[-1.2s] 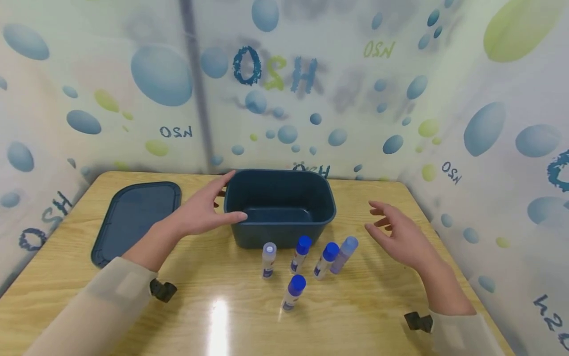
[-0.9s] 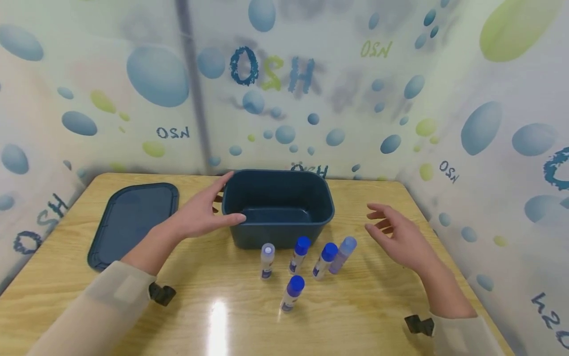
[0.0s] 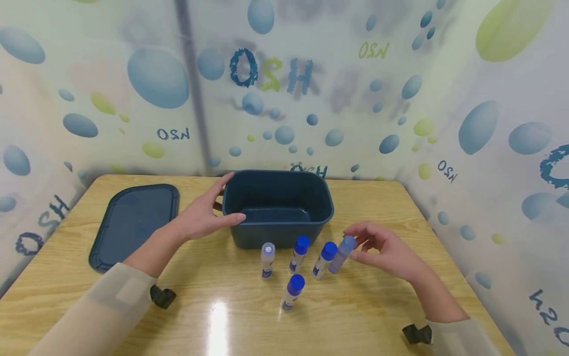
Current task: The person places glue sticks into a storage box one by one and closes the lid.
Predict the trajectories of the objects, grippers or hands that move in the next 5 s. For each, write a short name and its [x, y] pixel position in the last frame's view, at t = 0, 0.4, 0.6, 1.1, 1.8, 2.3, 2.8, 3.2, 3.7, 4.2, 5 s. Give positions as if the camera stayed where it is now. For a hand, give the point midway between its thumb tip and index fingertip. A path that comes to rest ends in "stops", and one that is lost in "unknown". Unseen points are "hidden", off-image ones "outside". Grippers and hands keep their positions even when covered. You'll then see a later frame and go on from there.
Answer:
translucent light blue glue stick: [342, 254] [342, 255] [342, 254] [344, 254] [366, 232] [372, 209] [359, 185] [338, 174] [310, 175] [296, 181] [276, 192]
right hand: [344, 245] [341, 249] [341, 249] [342, 248] [366, 224] [374, 198] [359, 174] [337, 162] [308, 165] [293, 171] [273, 183]

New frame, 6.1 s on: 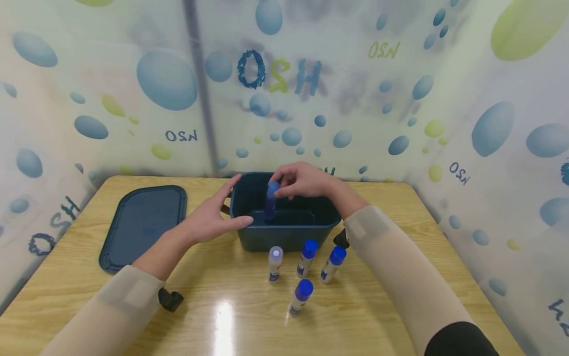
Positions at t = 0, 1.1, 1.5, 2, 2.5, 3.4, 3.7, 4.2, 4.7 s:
right hand: [267, 190] [259, 191] [260, 188] [260, 187] [264, 184] [315, 179] [336, 191] [348, 225] [349, 243]

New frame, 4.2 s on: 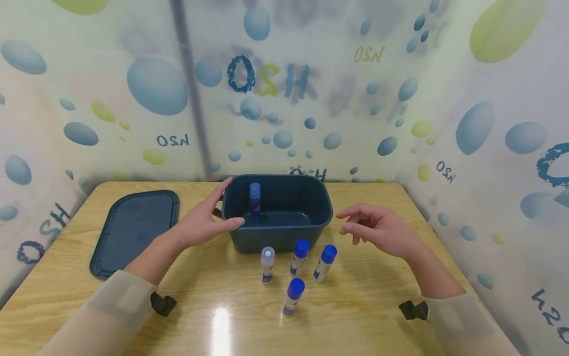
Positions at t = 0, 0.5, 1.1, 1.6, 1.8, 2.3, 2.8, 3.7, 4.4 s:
white glue stick with blue cap: [325, 263] [325, 263] [325, 263] [325, 263] [324, 262] [324, 263] [328, 264] [340, 254] [337, 213]
right hand: [338, 224] [339, 241] [334, 250] [324, 256] [323, 255] [323, 256] [327, 257] [340, 244] [337, 200]

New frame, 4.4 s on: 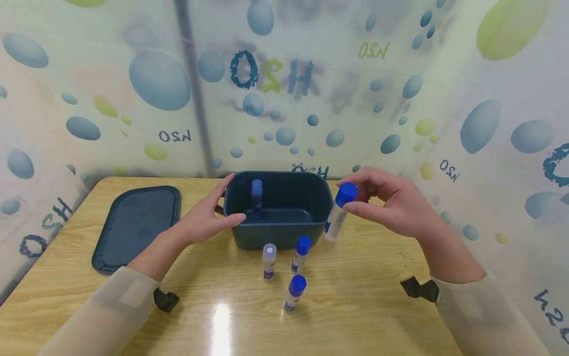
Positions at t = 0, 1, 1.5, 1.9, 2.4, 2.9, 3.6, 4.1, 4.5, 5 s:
white glue stick with blue cap: [340, 212] [305, 188] [290, 192] [280, 191] [274, 194] stops
right hand: [340, 198] [301, 176] [285, 180] [275, 181] [270, 185] [268, 189] [268, 189] [268, 187] [269, 182] [271, 175]

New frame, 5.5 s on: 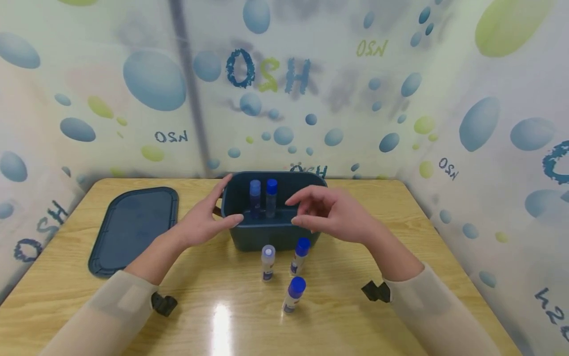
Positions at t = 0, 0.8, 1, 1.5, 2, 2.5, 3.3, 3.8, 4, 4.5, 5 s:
white glue stick with blue cap: [294, 295] [294, 295] [294, 295] [295, 295] [294, 296] [296, 298] [306, 296] [311, 286] [310, 277] [303, 248] [302, 210]
right hand: [287, 215] [296, 283] [292, 289] [287, 294] [291, 293] [293, 294] [303, 291] [308, 282] [309, 272] [301, 240] [301, 199]

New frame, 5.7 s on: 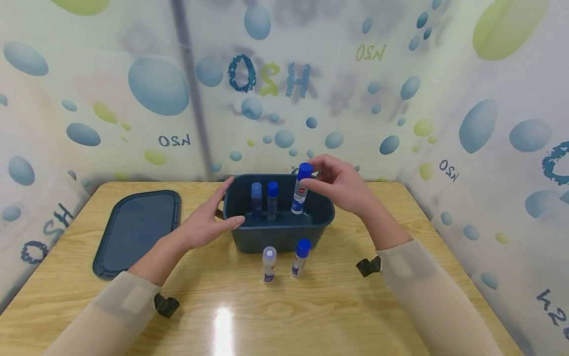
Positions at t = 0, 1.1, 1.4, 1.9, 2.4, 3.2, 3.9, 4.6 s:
white glue stick with blue cap: [301, 188] [291, 188] [290, 191] [288, 197] stops
right hand: [298, 178] [288, 178] [287, 181] [285, 187] [284, 191] [284, 188] [287, 178] [301, 203]

